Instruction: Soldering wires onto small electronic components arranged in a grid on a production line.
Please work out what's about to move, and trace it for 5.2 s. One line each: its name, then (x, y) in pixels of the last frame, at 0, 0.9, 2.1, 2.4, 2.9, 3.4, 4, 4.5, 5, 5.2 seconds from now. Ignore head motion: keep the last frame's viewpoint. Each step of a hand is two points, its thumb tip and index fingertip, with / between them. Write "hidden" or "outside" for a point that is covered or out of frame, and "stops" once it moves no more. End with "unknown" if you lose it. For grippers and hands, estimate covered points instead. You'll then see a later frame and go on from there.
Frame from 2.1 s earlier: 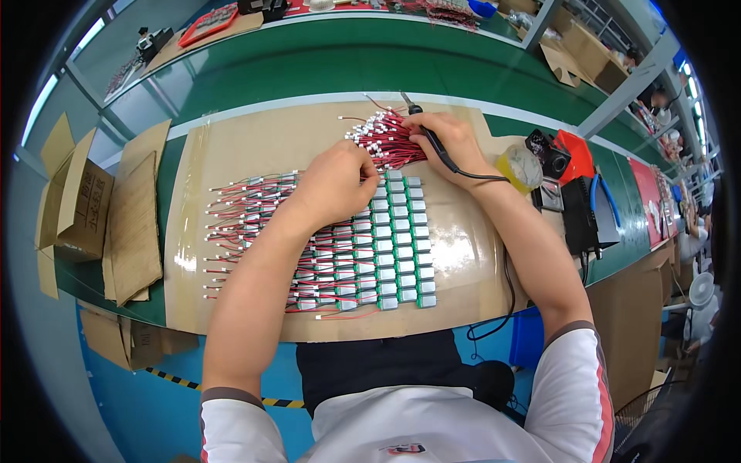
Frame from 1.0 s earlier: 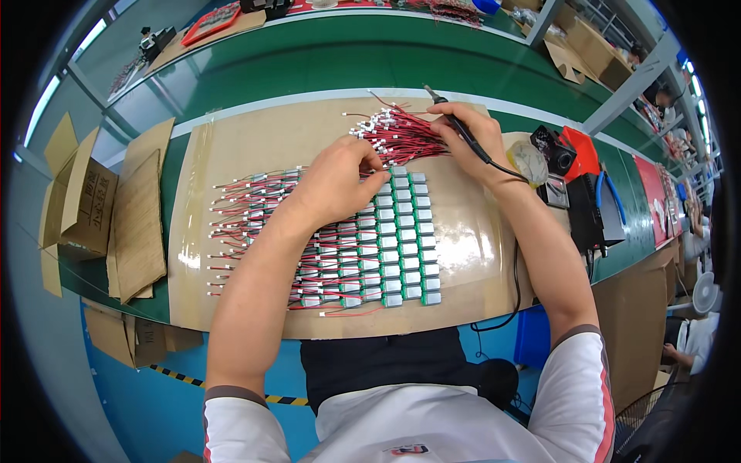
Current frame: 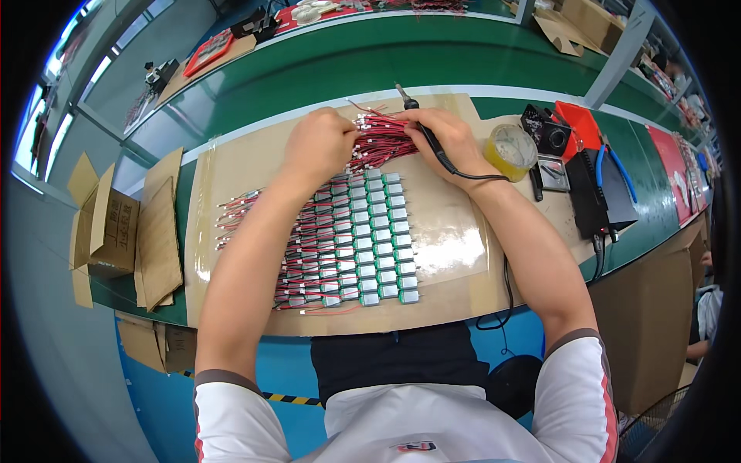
black soldering iron: (425, 130) (425, 147) (446, 184) (445, 187) (444, 186) (444, 188) (444, 195) (441, 196) (447, 191) (447, 190)
red and black wire with white connector: (358, 128) (376, 153) (359, 181) (360, 182) (361, 183) (361, 183) hidden hidden (359, 182) (360, 181)
left hand: (351, 135)/(350, 128) (371, 163)/(368, 152) (350, 189)/(345, 191) (352, 188)/(346, 188) (353, 187)/(346, 187) (353, 188)/(347, 187) (343, 191)/(337, 191) (339, 191)/(333, 192) (351, 190)/(346, 189) (351, 190)/(347, 190)
right hand: (410, 129)/(402, 113) (387, 156)/(382, 129) (434, 190)/(425, 171) (437, 193)/(422, 174) (431, 194)/(422, 176) (431, 194)/(422, 177) (421, 200)/(414, 179) (416, 202)/(410, 181) (436, 196)/(422, 176) (434, 196)/(424, 176)

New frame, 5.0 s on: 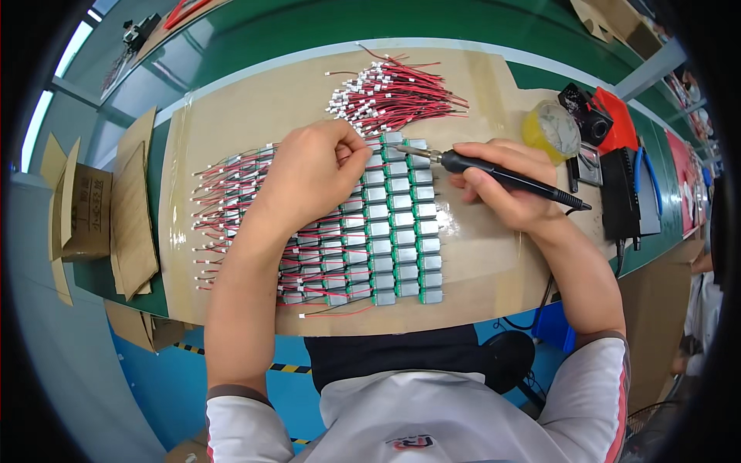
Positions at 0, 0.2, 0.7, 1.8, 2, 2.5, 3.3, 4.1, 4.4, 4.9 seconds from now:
black soldering iron: (486, 170) (486, 169) (489, 170) (486, 174) (485, 176) (486, 175) (502, 139) (431, 93) (439, 91) (453, 124)
left hand: (363, 154)/(356, 152) (363, 155)/(357, 154) (372, 162)/(364, 147) (366, 158)/(358, 152) (366, 159)/(358, 157) (367, 158)/(359, 152) (367, 159)/(362, 157) (359, 157)/(350, 153) (351, 155)/(343, 151) (343, 157)/(338, 152)
right hand: (471, 174)/(458, 148) (469, 174)/(461, 149) (472, 174)/(463, 149) (471, 180)/(459, 155) (471, 181)/(460, 156) (472, 180)/(461, 157) (479, 138)/(473, 106) (424, 90)/(409, 72) (430, 86)/(419, 68) (438, 123)/(433, 98)

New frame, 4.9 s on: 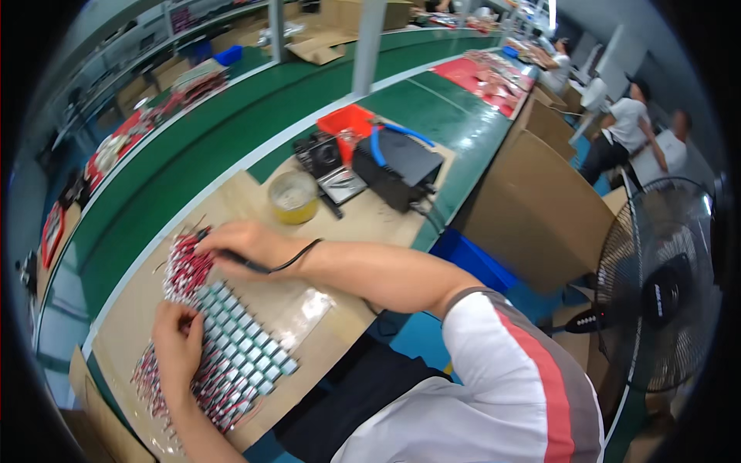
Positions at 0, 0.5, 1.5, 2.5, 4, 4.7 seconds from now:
black soldering iron: (228, 253) (223, 298) (239, 267) (269, 258) (270, 271) (271, 270)
left hand: (197, 317)/(191, 316) (199, 318)/(193, 309) (215, 315)/(213, 309) (213, 312)/(208, 312) (209, 310)/(205, 313) (207, 313)/(207, 316)
right hand: (221, 260)/(204, 250) (220, 304)/(197, 295) (225, 297)/(205, 276) (261, 268)/(240, 253) (267, 277)/(246, 273) (268, 277)/(247, 272)

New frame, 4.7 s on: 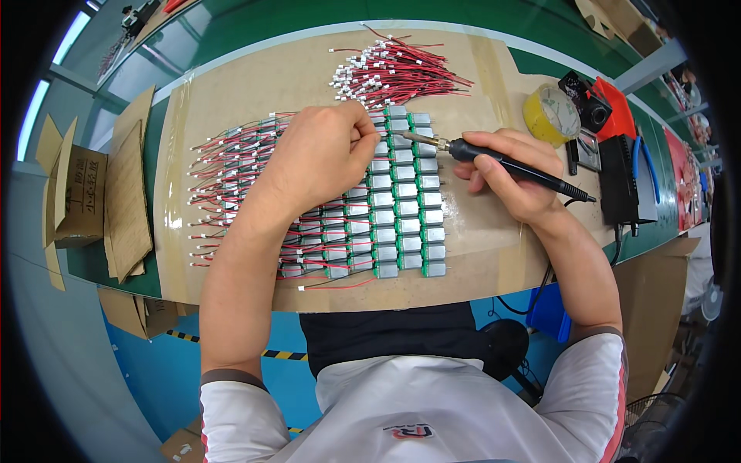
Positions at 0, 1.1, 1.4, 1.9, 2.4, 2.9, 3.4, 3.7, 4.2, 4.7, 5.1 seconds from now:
black soldering iron: (493, 159) (495, 162) (496, 163) (495, 165) (493, 166) (491, 165) (492, 167) (496, 166) (514, 130) (451, 74) (470, 84)
left hand: (367, 137)/(362, 140) (369, 138)/(363, 136) (377, 149)/(369, 128) (375, 155)/(365, 147) (371, 148)/(360, 140) (370, 147)/(360, 139) (371, 147)/(359, 141) (367, 147)/(361, 145) (375, 144)/(366, 139) (375, 143)/(367, 141) (371, 148)/(361, 143)

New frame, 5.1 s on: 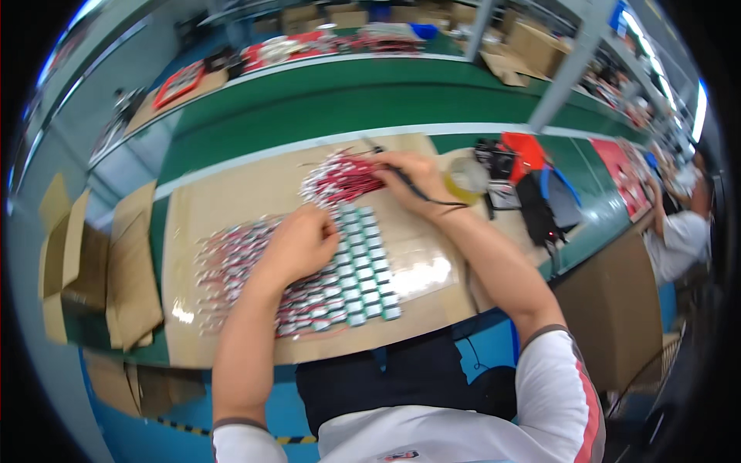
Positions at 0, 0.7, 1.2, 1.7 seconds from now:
black soldering iron: (399, 175) (417, 171) hidden hidden

